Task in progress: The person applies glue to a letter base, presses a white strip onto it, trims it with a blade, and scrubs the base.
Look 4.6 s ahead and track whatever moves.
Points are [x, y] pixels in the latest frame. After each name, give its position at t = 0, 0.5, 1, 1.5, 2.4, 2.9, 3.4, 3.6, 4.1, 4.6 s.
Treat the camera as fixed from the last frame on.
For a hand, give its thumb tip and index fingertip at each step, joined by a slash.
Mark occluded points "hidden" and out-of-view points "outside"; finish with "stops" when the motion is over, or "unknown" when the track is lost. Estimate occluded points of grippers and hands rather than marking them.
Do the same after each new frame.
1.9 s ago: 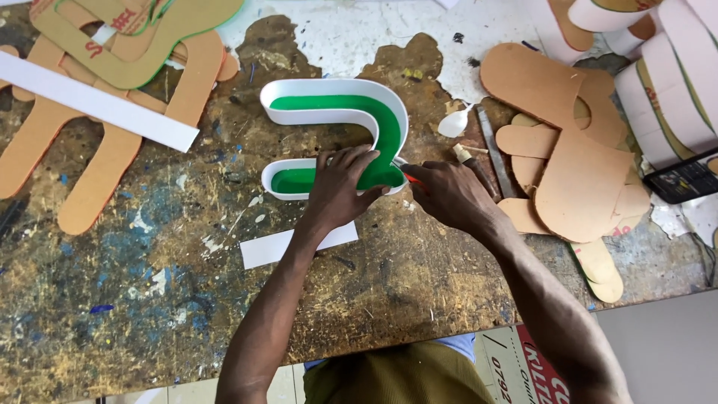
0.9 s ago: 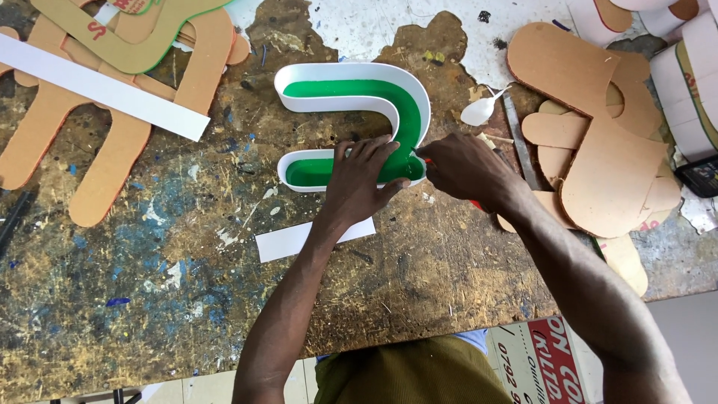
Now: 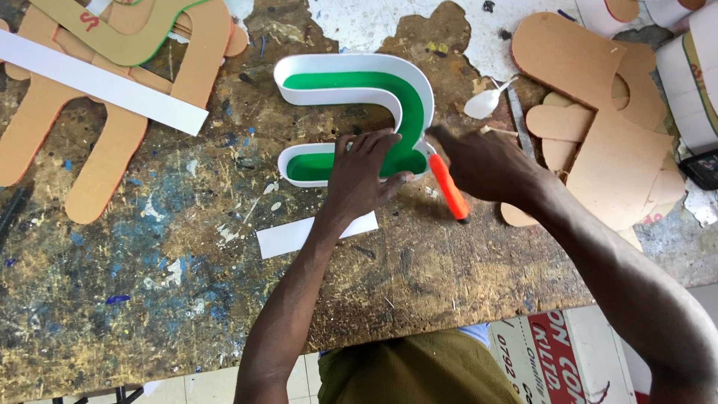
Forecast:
orange utility knife: [448, 184] [423, 196] [456, 171] [457, 167] [450, 159] [443, 155] [442, 159] [444, 156] [442, 157] [438, 158]
right hand: [452, 166]/[434, 135] [423, 228]/[429, 184] [464, 194]/[451, 162] [468, 184]/[440, 160] [459, 177]/[437, 159] [448, 180]/[429, 160] [443, 180]/[428, 154] [449, 178]/[432, 154] [445, 178]/[428, 157] [441, 187]/[430, 170]

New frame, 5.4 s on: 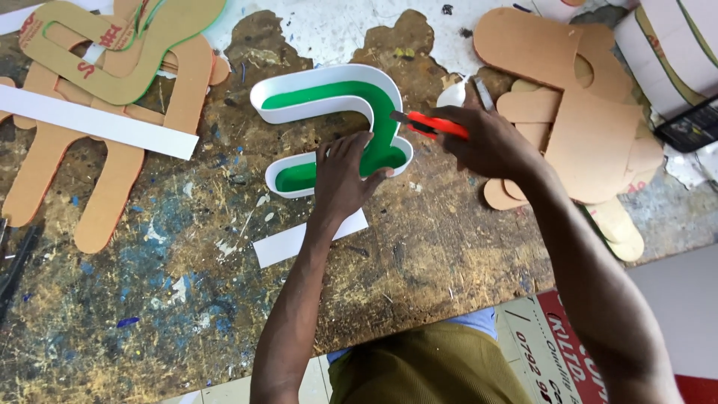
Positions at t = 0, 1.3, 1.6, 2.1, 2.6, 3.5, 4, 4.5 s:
green letter with white sides: [346, 130] [350, 123] [362, 109] [358, 123] [347, 130] [352, 132] [370, 120] [406, 82]
orange utility knife: [434, 125] [455, 136] [453, 131] [451, 129] [452, 130] [446, 124] [442, 140] [442, 140]
left hand: [393, 169]/[372, 133] [313, 163]/[325, 167] [376, 83]/[380, 44] [381, 119]/[379, 114] [376, 130]/[384, 112] [359, 157]/[353, 147] [361, 153]/[365, 145] [300, 171]/[278, 112]
right hand: [442, 142]/[427, 120] [445, 145]/[456, 132] [447, 144]/[457, 126] [448, 143]/[455, 129] [449, 145]/[457, 128] [448, 148]/[458, 124] [427, 169]/[430, 131] [478, 151]/[456, 119]

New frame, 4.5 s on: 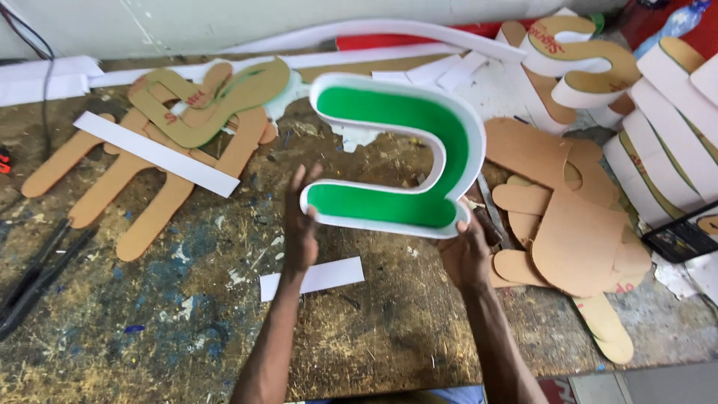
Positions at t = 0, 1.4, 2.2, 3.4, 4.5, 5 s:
green letter with white sides: [404, 159] [355, 187] [353, 194] [335, 183] [361, 187] [360, 182]
flat metal file: [490, 204] [490, 204] [490, 204] [490, 204] [491, 196] [543, 174]
left hand: [307, 212]/[302, 166] [299, 180]/[284, 154] [311, 200]/[279, 175] [376, 210]/[367, 186] [364, 219]/[369, 182] [375, 219]/[375, 179]
right hand: [460, 223]/[447, 195] [423, 231]/[395, 247] [414, 236]/[386, 257] [499, 236]/[508, 219] [491, 221]/[491, 212] [524, 200]/[539, 183]

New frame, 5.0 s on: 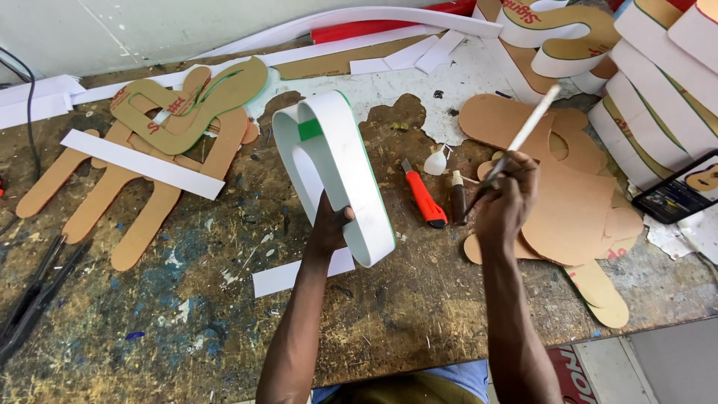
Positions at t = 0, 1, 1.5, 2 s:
green letter with white sides: [333, 174] [301, 165] [309, 167] [317, 173]
flat metal file: [516, 146] [353, 173] [363, 172] [376, 183]
left hand: [351, 209]/[349, 170] [359, 194]/[336, 165] [368, 191]/[346, 163] [366, 184]/[350, 158]
right hand: [499, 174]/[512, 156] [384, 217]/[365, 190] [389, 224]/[375, 199] [389, 232]/[385, 202]

